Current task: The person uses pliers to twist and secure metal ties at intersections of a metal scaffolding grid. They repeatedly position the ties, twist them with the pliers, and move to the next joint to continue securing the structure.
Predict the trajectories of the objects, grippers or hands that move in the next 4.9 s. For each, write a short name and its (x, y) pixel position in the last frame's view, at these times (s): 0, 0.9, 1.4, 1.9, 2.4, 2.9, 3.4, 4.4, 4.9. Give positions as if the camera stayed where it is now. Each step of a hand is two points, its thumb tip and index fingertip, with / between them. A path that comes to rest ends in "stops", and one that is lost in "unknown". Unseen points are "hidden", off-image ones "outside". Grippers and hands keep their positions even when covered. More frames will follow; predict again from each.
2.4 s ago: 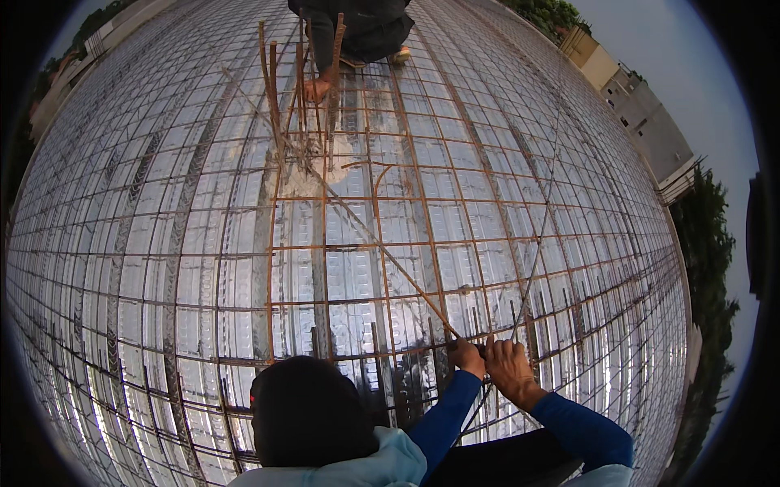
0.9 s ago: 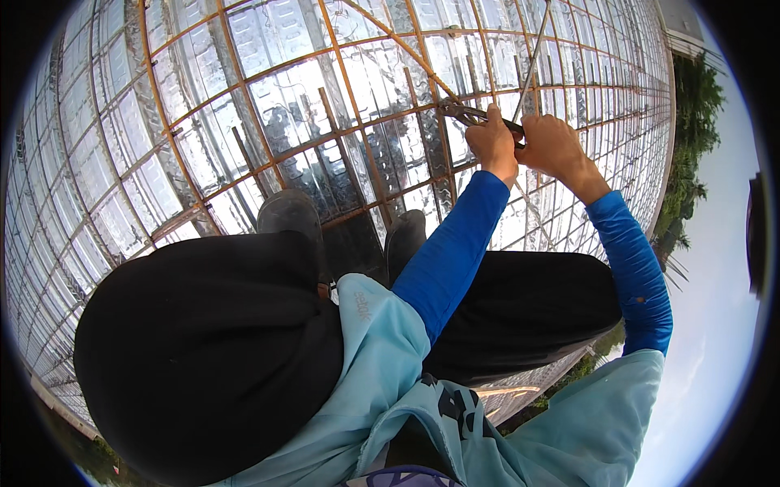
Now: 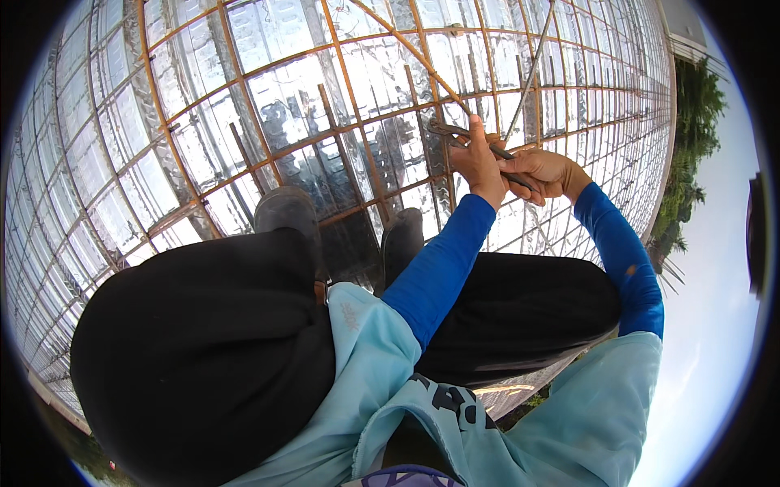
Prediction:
metal pliers: (480, 147) (611, 131) (556, 154) (451, 173) (550, 238) stops
thin rusty tie wire: hidden (582, 103) (503, 64) (566, 91) (672, 96) (674, 98) (658, 112) (653, 118) (652, 109)
left hand: (467, 116)/(475, 132) (578, 115)/(582, 120) (513, 80)/(519, 88) (571, 105)/(575, 95) (677, 124)/(672, 102) (683, 132)/(674, 109) (664, 130)/(652, 122) (654, 134)/(649, 125) (653, 134)/(640, 128)
right hand: (498, 161)/(507, 186) (616, 177)/(610, 186) (554, 188)/(550, 166) (464, 203)/(478, 174) (662, 180)/(649, 167) (655, 163)/(643, 158) (658, 164)/(644, 168) (653, 169)/(638, 170) (645, 163)/(636, 172)

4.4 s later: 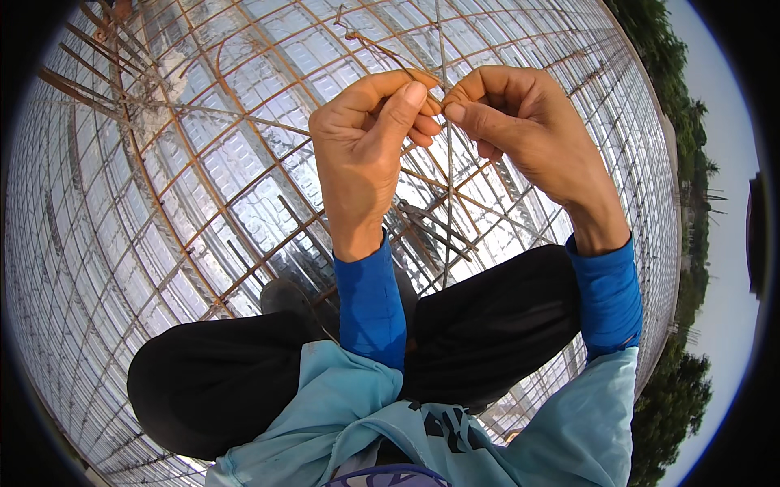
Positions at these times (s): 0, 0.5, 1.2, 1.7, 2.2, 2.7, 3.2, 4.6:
thin rusty tie wire: (413, 75) (415, 68) (424, 65) (441, 69) (444, 76) (451, 72) (452, 77) (476, 79)
left hand: (416, 86)/(426, 81) (424, 85)/(424, 91) (421, 94)/(422, 84) (422, 103)/(424, 83) (440, 100)/(441, 86) (448, 95)/(449, 76) (449, 86)/(449, 54) (458, 97)/(462, 76)
right hand: (452, 109)/(455, 122) (457, 110)/(463, 123) (462, 111)/(465, 107) (451, 106)/(450, 119) (481, 92)/(472, 109) (463, 85)/(483, 95) (466, 95)/(488, 107) (525, 68)/(477, 53)

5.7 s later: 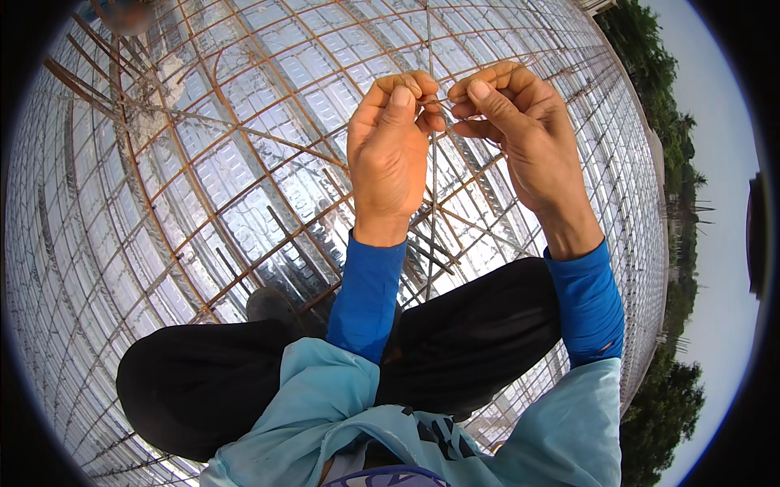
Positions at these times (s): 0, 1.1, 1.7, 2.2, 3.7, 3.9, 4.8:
thin rusty tie wire: (444, 100) (460, 113) (499, 160) (479, 172) (387, 121) (391, 111) (388, 129)
left hand: (398, 88)/(419, 86) (449, 125)/(460, 111) (464, 154)/(478, 144) (466, 152)/(464, 145) (329, 81)/(356, 84) (332, 89)/(355, 84) (339, 91)/(367, 86)
right hand: (474, 83)/(466, 86) (473, 107)/(478, 101) (482, 89)/(476, 95) (475, 111)/(473, 117) (441, 165)/(441, 158) (449, 150)/(438, 131) (428, 235)/(436, 151)

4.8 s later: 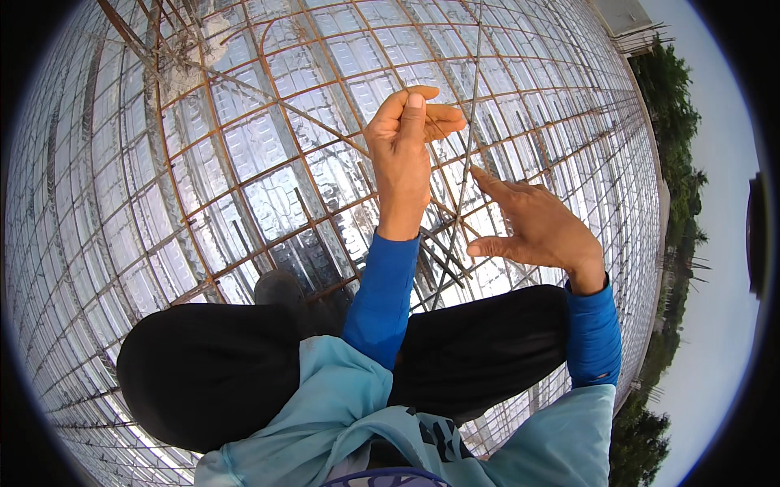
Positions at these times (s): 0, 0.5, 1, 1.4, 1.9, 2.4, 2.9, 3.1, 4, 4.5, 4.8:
metal pliers: (439, 253) (439, 253) (439, 253) (439, 253) (439, 253) (439, 253) (439, 253) (439, 253) (429, 248) (451, 271) (484, 332)
thin rusty tie wire: (451, 142) (469, 136) (455, 126) (454, 145) (449, 138) (458, 144) (412, 184) (421, 189) (419, 191) (417, 192) (417, 235)
left hand: (415, 94)/(439, 96) (404, 103)/(433, 99) (390, 102)/(433, 106) (391, 103)/(427, 104) (387, 84)/(421, 92) (386, 90)/(426, 101) (357, 140)/(373, 143) (378, 146)/(390, 150) (375, 142)/(383, 154) (433, 169)/(439, 176) (434, 196)/(441, 202)
right hand: (468, 250)/(484, 172) (487, 181)/(487, 156) (492, 159)/(488, 146) (475, 173)/(477, 184) (491, 154)/(486, 191) (491, 159)/(487, 193) (434, 206)/(438, 199) (432, 227)/(437, 221) (438, 274)/(453, 251) (450, 305)/(465, 290) (464, 345)/(472, 346)

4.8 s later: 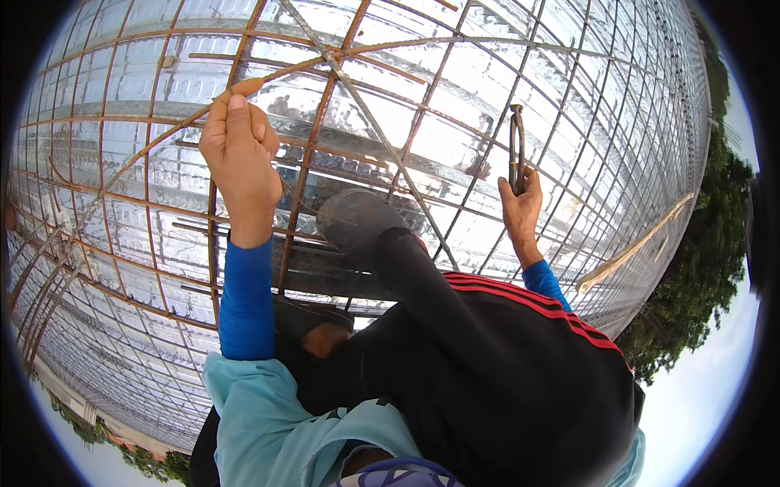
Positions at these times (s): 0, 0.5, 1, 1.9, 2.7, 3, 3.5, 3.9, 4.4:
metal pliers: (517, 149) (506, 158) (504, 160) hidden (495, 176) stops
thin rusty tie wire: (271, 158) (239, 94) hidden hidden hidden hidden outside (393, 26) (448, 20)
left hand: (237, 96)/(260, 83) (192, 1)/outside unknown
right hand: (499, 179)/(513, 171) (493, 181)/(507, 181) (488, 180)/(500, 184) (517, 191)/(532, 196) unknown

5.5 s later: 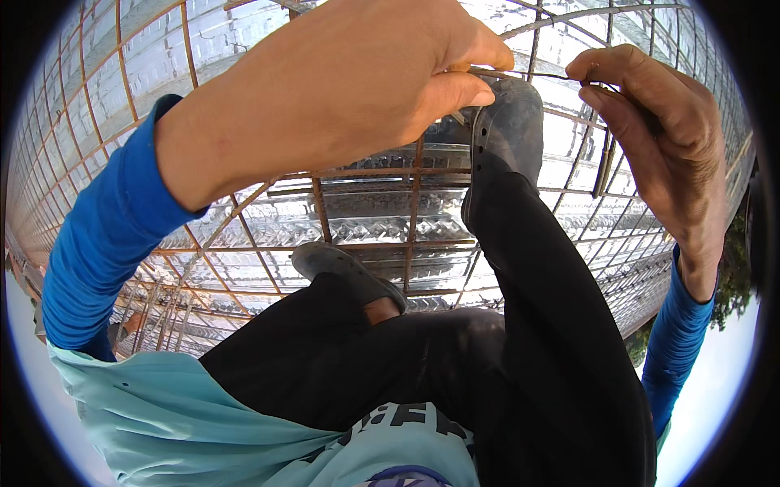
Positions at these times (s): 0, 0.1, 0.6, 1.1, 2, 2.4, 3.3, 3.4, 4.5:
thin rusty tie wire: (536, 74) (522, 71) (325, 89) (314, 105) hidden hidden hidden hidden (315, 83)
left hand: (459, 87)/(436, 78) (452, 92)/(429, 90) (287, 114)/(299, 135) (289, 106)/(299, 126) (266, 103)/(260, 96) (290, 123)/(290, 118) (296, 108)/(293, 96) (297, 110)/(291, 98) (300, 110)/(298, 108)
right hand: (598, 94)/(581, 74) (591, 97)/(571, 73) (462, 100)/(448, 99) (430, 77)/(421, 70) (337, 63)/(337, 52) (378, 73)/(383, 72) (356, 86)/(368, 86) (356, 83)/(367, 83) (326, 89)/(334, 79)

